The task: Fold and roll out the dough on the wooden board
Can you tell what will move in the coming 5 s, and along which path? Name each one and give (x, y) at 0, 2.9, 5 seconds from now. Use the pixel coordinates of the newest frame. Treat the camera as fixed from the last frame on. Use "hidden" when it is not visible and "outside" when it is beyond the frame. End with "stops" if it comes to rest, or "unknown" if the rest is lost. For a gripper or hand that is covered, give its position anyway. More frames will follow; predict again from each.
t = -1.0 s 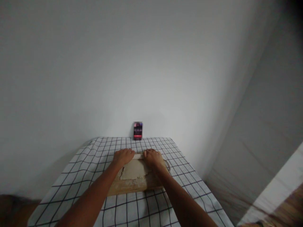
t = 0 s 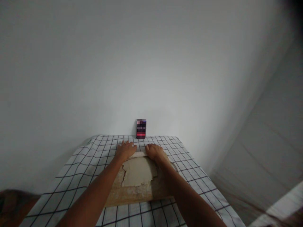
pale rolling pin: (141, 154) hidden (142, 167)

